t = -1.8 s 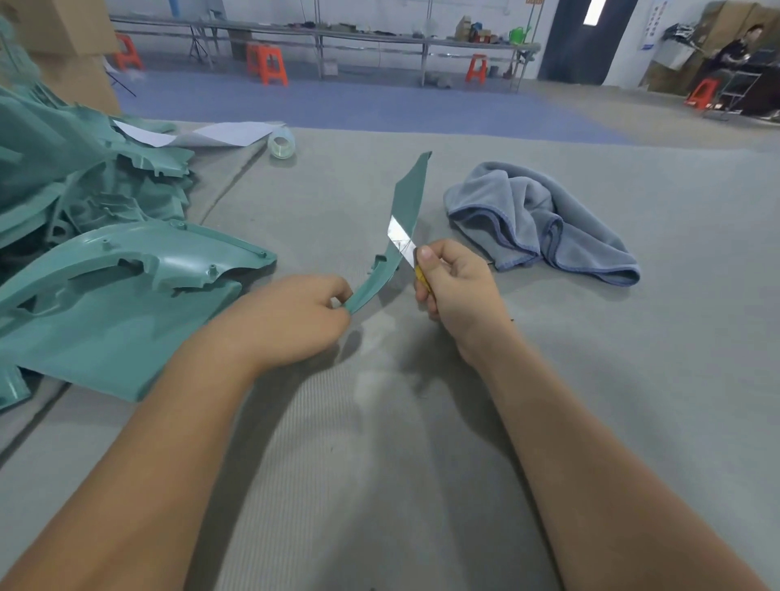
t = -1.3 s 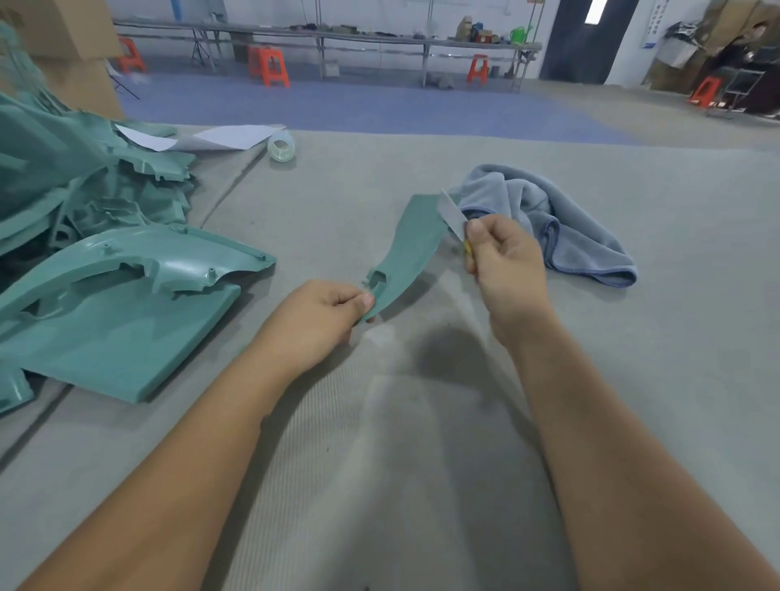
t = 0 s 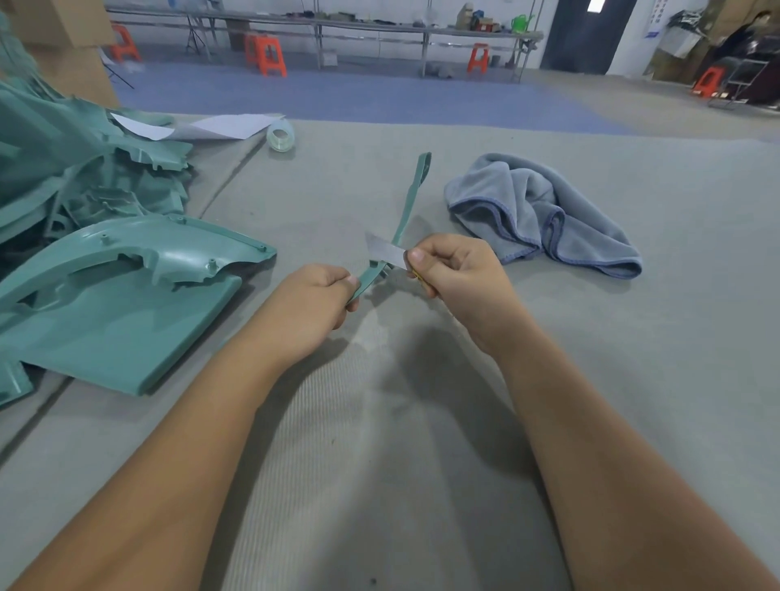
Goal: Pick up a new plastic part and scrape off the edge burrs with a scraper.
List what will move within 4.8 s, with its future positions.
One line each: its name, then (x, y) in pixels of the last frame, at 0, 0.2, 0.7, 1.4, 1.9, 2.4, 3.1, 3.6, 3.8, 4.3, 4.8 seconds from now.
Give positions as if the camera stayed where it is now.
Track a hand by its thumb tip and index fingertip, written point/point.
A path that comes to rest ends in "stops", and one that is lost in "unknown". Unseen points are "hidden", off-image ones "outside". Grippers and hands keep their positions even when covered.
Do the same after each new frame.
teal plastic panel with a narrow tail: (403, 225) (406, 230) (402, 247) (412, 226) (409, 237) (412, 219) (411, 235) (401, 237) (395, 244) (395, 239) (395, 237)
yellow-handled scraper knife: (403, 262) (406, 269) (438, 224) (403, 260) (462, 223) (410, 242) (494, 200) (402, 238) (409, 228) (426, 182) (478, 218)
right hand: (409, 252)/(408, 273) (412, 260)/(416, 284) (443, 224)/(440, 239) (411, 253)/(411, 278) (468, 220)/(459, 238) (415, 233)/(415, 253) (496, 195)/(485, 211) (408, 232)/(407, 253) (420, 217)/(418, 234) (434, 185)/(425, 194) (469, 199)/(468, 215)

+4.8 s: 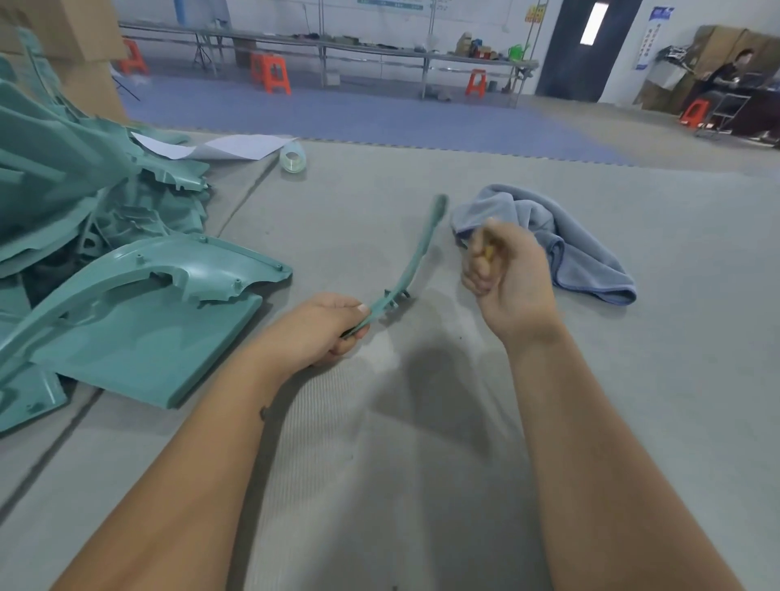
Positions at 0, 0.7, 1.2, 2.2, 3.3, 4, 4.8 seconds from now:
teal plastic panel with a narrow tail: (412, 264) (413, 252) (427, 262) (435, 290) (440, 288) (439, 288) (416, 263)
yellow-handled scraper knife: (489, 249) (497, 217) (459, 207) (453, 226) (468, 225) (462, 224) (424, 254)
left hand: (367, 306)/(361, 334) (382, 290)/(389, 278) (385, 295)/(399, 281) (393, 300)/(353, 330) (394, 300)/(353, 331) (393, 301)/(350, 325) (388, 277)/(376, 306)
right hand: (480, 230)/(481, 247) (498, 214)/(475, 223) (465, 198)/(459, 220) (461, 215)/(460, 245) (473, 215)/(486, 244) (468, 213)/(482, 241) (421, 246)/(433, 267)

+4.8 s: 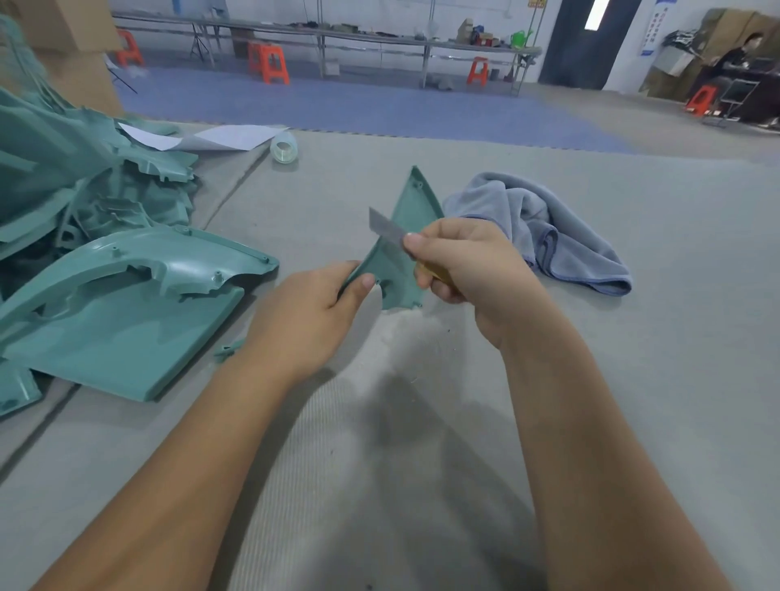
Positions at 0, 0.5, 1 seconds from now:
yellow-handled scraper knife: (407, 244) (401, 238) (409, 210)
left hand: (371, 269)/(359, 299) (369, 274)/(350, 307) (371, 277)/(344, 314)
right hand: (404, 236)/(416, 257) (406, 233)/(406, 249) (418, 211)/(419, 230)

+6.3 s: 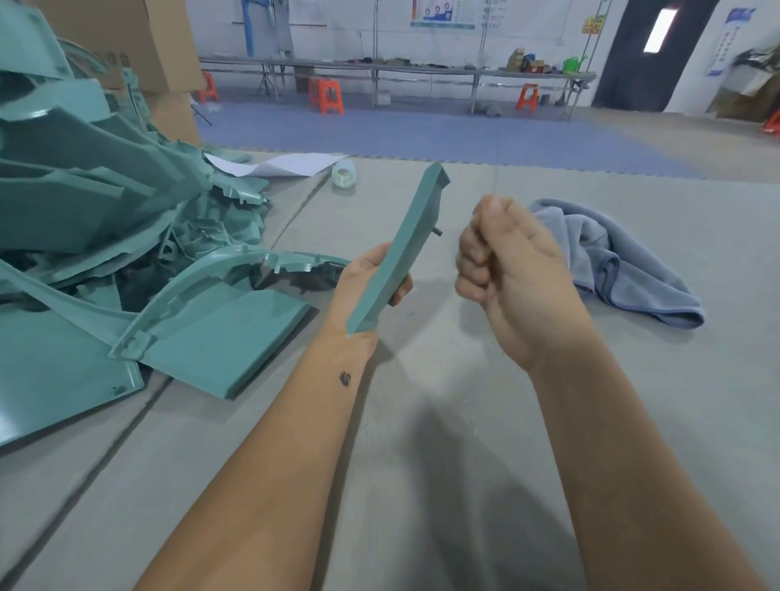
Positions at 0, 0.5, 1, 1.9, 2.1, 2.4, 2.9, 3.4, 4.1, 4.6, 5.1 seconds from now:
teal plastic panel with a narrow tail: hidden (379, 203) (430, 130) (432, 266) (421, 254) (421, 257) (436, 258) (439, 261) (443, 239) (430, 245) (431, 227)
yellow-handled scraper knife: hidden (509, 195) (538, 118) (530, 214) (582, 248) (498, 260) (509, 257) (493, 278) (519, 259) (520, 295) (502, 298)
right hand: (482, 198)/(478, 230) (512, 187)/(466, 212) (536, 89)/(491, 128) (522, 221)/(496, 224) (560, 252)/(543, 264) (487, 264)/(476, 278) (509, 261)/(495, 294) (496, 278)/(491, 317) (521, 268)/(510, 305) (519, 273)/(491, 282) (497, 290)/(504, 311)

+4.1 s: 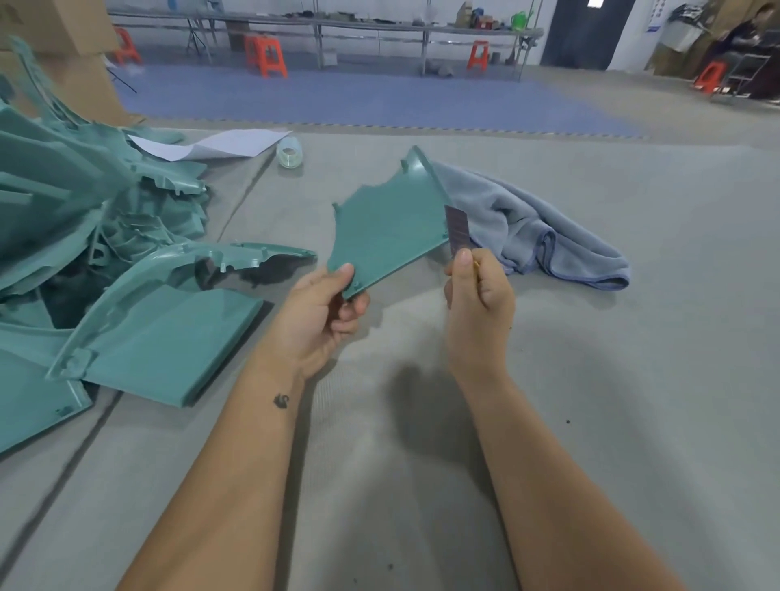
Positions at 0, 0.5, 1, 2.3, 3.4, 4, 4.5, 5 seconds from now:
teal plastic panel with a narrow tail: (390, 227) (378, 233) (375, 216) (371, 241) (357, 240) (360, 238) stops
yellow-handled scraper knife: (462, 244) (466, 276) (448, 282) (415, 261) (437, 265) (365, 295) (391, 274) (372, 287)
left hand: (351, 270)/(364, 271) (337, 269)/(342, 273) (324, 255)/(324, 264) (345, 277)/(358, 273) (338, 285)/(350, 279) (340, 286)/(349, 289) (338, 288)/(351, 286) (342, 287)/(354, 284)
right hand: (464, 252)/(456, 288) (464, 256)/(439, 266) (443, 275)/(449, 296) (422, 259)/(422, 294) (440, 259)/(445, 291) (371, 285)/(386, 320) (395, 267)/(401, 306) (379, 273)/(398, 312)

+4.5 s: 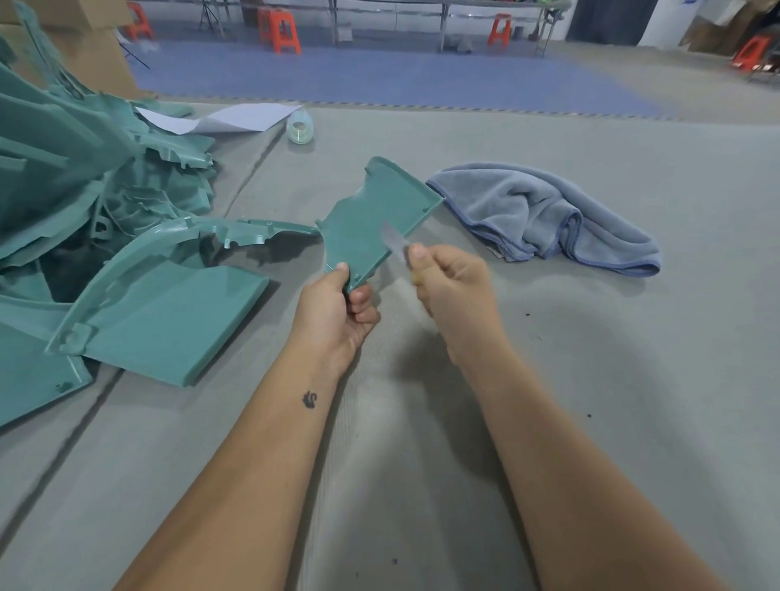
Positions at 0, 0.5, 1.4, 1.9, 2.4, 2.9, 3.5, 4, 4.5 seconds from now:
teal plastic panel with a narrow tail: (375, 219) (376, 217) (381, 219) (390, 226) (378, 216) (376, 223) (370, 211) (407, 191) (422, 220)
yellow-handled scraper knife: (403, 252) (382, 268) (384, 273) (474, 237) (383, 268) (444, 223) (459, 304) (495, 286) (495, 286)
left hand: (347, 268)/(360, 266) (351, 267)/(364, 264) (354, 266)/(371, 265) (353, 267)/(372, 260) (347, 267)/(361, 271) (350, 269)/(363, 276) (347, 261)/(357, 265) (375, 252)/(394, 254) (371, 243)/(372, 214)
right hand: (408, 246)/(413, 288) (391, 253)/(410, 295) (388, 258)/(404, 303) (472, 230)/(475, 269) (390, 256)/(408, 294) (458, 210)/(462, 253) (466, 264)/(475, 296) (404, 246)/(411, 259) (479, 242)/(481, 246)

